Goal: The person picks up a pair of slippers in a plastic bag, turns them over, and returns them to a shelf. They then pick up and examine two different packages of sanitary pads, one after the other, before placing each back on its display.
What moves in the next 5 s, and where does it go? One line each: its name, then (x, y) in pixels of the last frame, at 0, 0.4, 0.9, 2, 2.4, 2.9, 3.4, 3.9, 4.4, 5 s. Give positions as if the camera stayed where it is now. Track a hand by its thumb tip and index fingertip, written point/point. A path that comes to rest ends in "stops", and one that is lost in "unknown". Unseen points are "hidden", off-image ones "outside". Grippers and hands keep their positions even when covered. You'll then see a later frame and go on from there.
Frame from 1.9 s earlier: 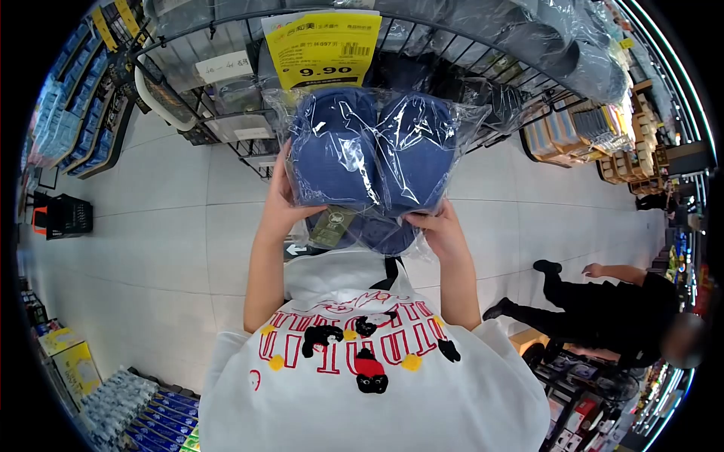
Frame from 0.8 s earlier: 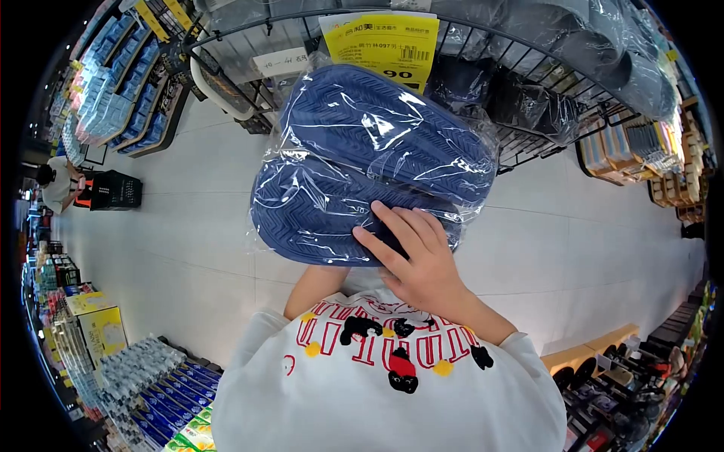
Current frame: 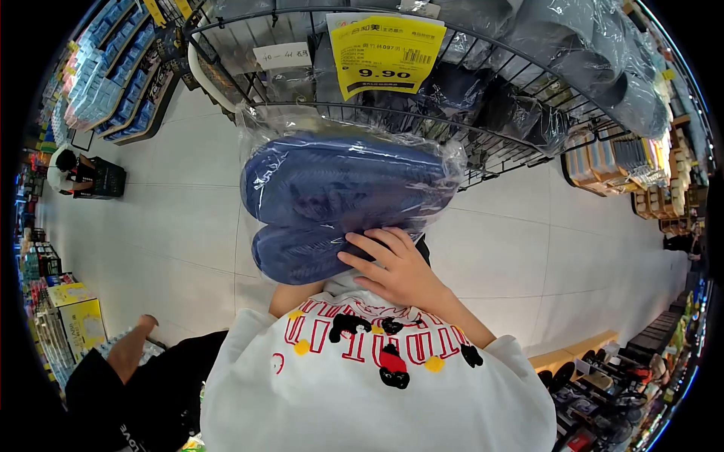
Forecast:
blue slippers in a clear plastic bag: (345, 206) (347, 249) (364, 226) (353, 233) (352, 232) (351, 232) (366, 213) (390, 203) (406, 203) (392, 198)
left hand: (299, 193)/(334, 168) (304, 202)/(334, 175) (302, 215)/(326, 183) (285, 254)/(275, 204) (286, 254)/(276, 200) (286, 249)/(277, 191) (305, 232)/(318, 196) (347, 187)/(344, 163) (355, 172)/(369, 176) (363, 200)/(367, 185)
right hand: (364, 276)/(346, 256) (436, 221)/(482, 187) (441, 209)/(447, 187) (423, 229)/(432, 200) (424, 236)/(432, 206) (425, 238)/(433, 211) (432, 207)/(439, 187) (437, 231)/(447, 213) (398, 251)/(394, 235) (448, 202)/(471, 182)

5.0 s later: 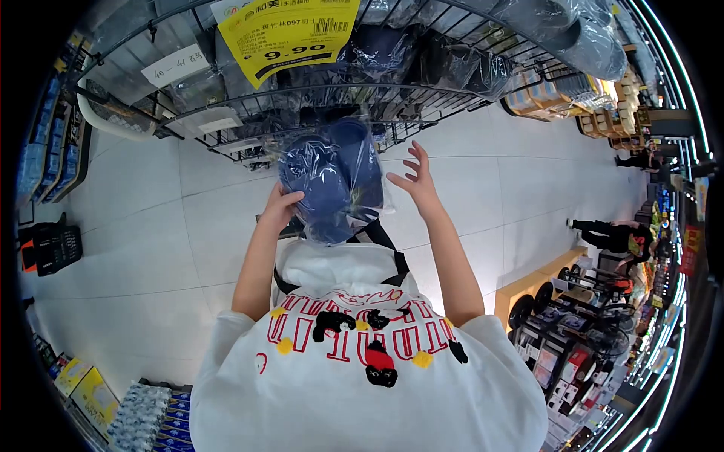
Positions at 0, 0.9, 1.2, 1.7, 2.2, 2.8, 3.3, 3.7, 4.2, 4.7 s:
blue slippers in a clear plastic bag: (331, 179) (341, 129) (336, 114) (341, 120) hidden hidden hidden hidden hidden hidden
left hand: (302, 191)/(302, 172) (304, 151)/(312, 134) (300, 128)/(295, 118) (310, 133)/(298, 118) (286, 245)/(284, 248) (314, 212)/(309, 213) (292, 222)/(289, 224) (266, 241)/(267, 242) (266, 307)/(272, 309) (227, 289)/(231, 289)
right hand: (392, 171)/(412, 144) (378, 143)/(376, 123) (371, 115)/(373, 103) (372, 105)/(374, 94) (423, 190)/(420, 190) (388, 180)/(389, 184) (368, 173)/(370, 177) (360, 176)/(363, 180) (293, 205)/(296, 206) (266, 212)/(271, 207)

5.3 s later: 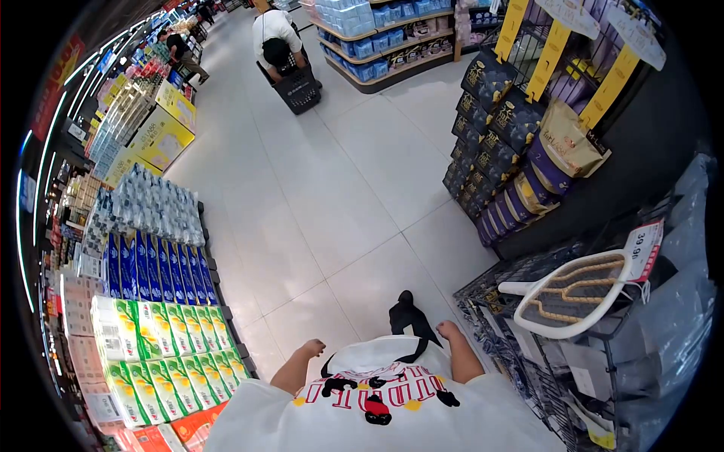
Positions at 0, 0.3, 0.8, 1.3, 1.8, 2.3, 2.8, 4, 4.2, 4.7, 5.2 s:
left hand: (326, 342)/(324, 344) (352, 285)/(351, 285) (349, 285)/(345, 286) (371, 249)/(369, 250) (368, 218)/(368, 220) (356, 218)/(355, 222) (376, 198)/(375, 201) (493, 149)/(496, 155) (527, 127)/(534, 131) (551, 124)/(552, 114) (555, 138)/(558, 125)
right hand: (435, 325)/(437, 326) (429, 305)/(430, 308) (443, 319)/(443, 323) (440, 313)/(438, 317) (436, 284)/(435, 289) (418, 280)/(417, 286) (415, 264)/(421, 269) (558, 206)/(552, 192) (564, 208)/(560, 202) (565, 184)/(577, 193) (561, 190)/(566, 191)

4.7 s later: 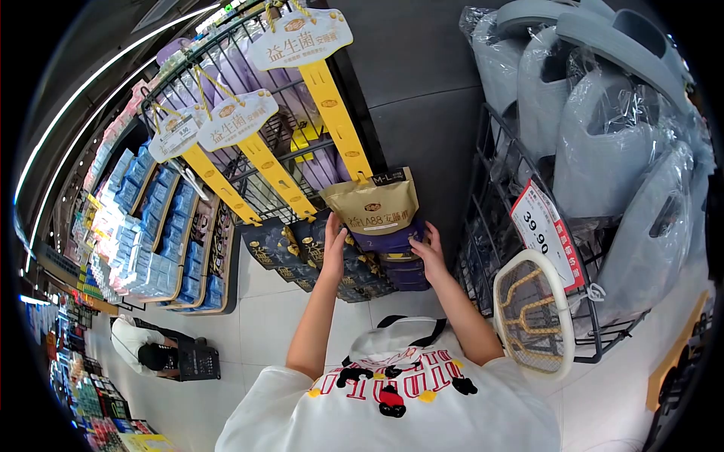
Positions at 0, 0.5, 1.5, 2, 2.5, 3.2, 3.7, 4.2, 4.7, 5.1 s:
gold and purple sanitary pad package: (377, 211) (387, 218) (371, 234) (375, 230) (368, 278) (360, 333) (347, 338) (345, 353) (346, 364) (344, 354)
left hand: (345, 226)/(335, 209) (362, 230)/(349, 211) (368, 266)/(361, 249) (365, 267)/(354, 244) (322, 283)/(332, 282) (338, 374)/(339, 348) (323, 379)/(321, 356) (320, 396)/(316, 370) (302, 390)/(313, 364) (303, 374)/(304, 351)
right hand: (413, 237)/(426, 220) (415, 244)/(418, 233) (406, 259)/(409, 242) (411, 269)/(419, 239) (396, 319)/(403, 297) (383, 385)/(391, 365) (397, 391)/(390, 381) (393, 401)/(382, 393) (384, 403)/(382, 390) (392, 385)/(387, 373)

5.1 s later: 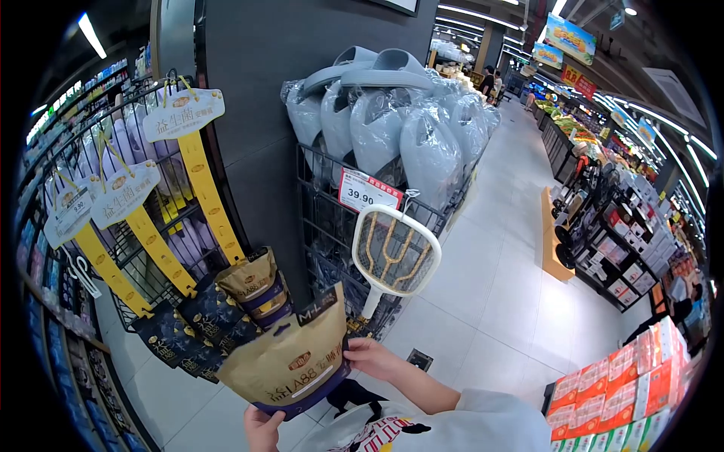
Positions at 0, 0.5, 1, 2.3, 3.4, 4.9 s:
gold and purple sanitary pad package: (294, 364) (276, 366) (288, 379) (269, 374) (247, 357) (215, 363)
left hand: (278, 411)/(263, 392) (264, 414)/(250, 396) (280, 431)/(255, 406) (298, 435)/(231, 419) (268, 427)/(262, 406) (250, 430)/(235, 418)
right hand: (347, 350)/(336, 346) (334, 353)/(329, 348) (349, 364)/(342, 356) (328, 395)/(318, 360) (322, 387)/(296, 362) (289, 391)/(270, 379)

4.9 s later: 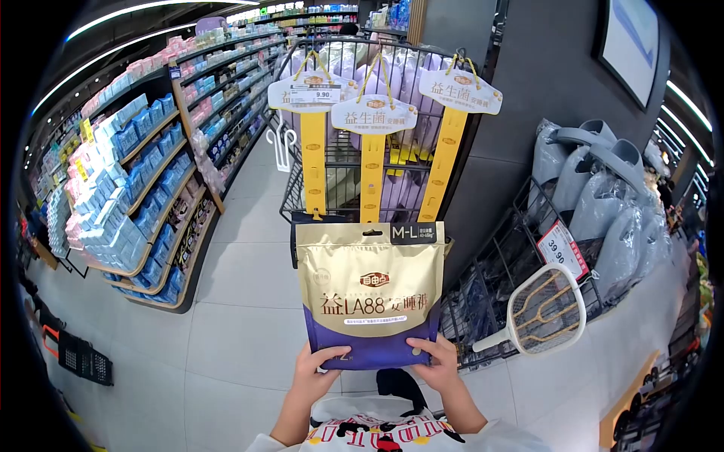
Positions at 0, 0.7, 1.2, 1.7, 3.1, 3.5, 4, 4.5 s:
gold and purple sanitary pad package: (372, 295) (368, 289) (353, 301) (351, 316) (368, 309) (374, 304) (391, 308) (406, 296)
left hand: (343, 362)/(348, 346) (345, 354)/(336, 349) (336, 362)/(307, 322) (335, 375)/(306, 333) (344, 372)/(322, 331) (349, 372)/(348, 354) (365, 370)/(357, 339) (372, 369)/(367, 328)
right hand: (408, 358)/(409, 338) (407, 349)/(413, 344) (396, 359)/(402, 355) (390, 362)/(412, 323) (400, 360)/(408, 339) (410, 357)/(419, 337) (424, 357)/(433, 339) (420, 354)/(434, 335)

